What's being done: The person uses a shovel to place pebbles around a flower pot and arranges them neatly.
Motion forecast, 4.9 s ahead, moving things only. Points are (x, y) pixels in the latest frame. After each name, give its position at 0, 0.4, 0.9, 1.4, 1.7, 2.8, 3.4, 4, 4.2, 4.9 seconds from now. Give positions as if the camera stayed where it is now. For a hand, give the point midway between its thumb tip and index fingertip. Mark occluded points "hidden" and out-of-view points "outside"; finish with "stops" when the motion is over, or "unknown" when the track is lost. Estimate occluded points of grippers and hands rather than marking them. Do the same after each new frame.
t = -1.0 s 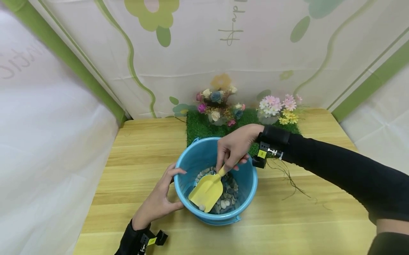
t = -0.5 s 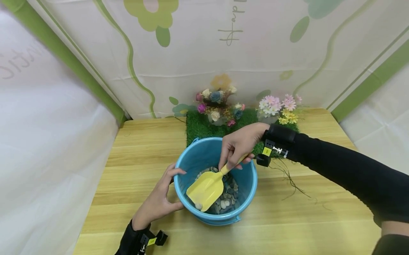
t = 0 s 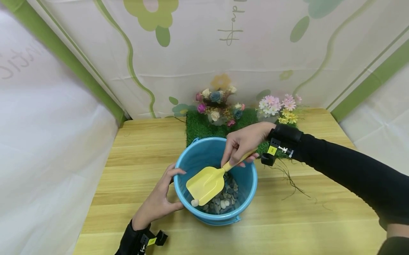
yellow toy shovel: (215, 177) (214, 181) (214, 178) (217, 168) (215, 166) (215, 173) (215, 174) (209, 178) (210, 178) (210, 184)
right hand: (227, 167) (225, 171) (228, 167) (231, 160) (226, 160) (222, 171) (221, 173) (217, 177) stops

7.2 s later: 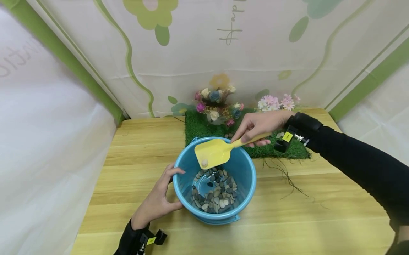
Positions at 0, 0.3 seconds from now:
yellow toy shovel: (222, 149) (227, 136)
small beige pebble: (204, 162) (208, 146)
right hand: (238, 144) (242, 132)

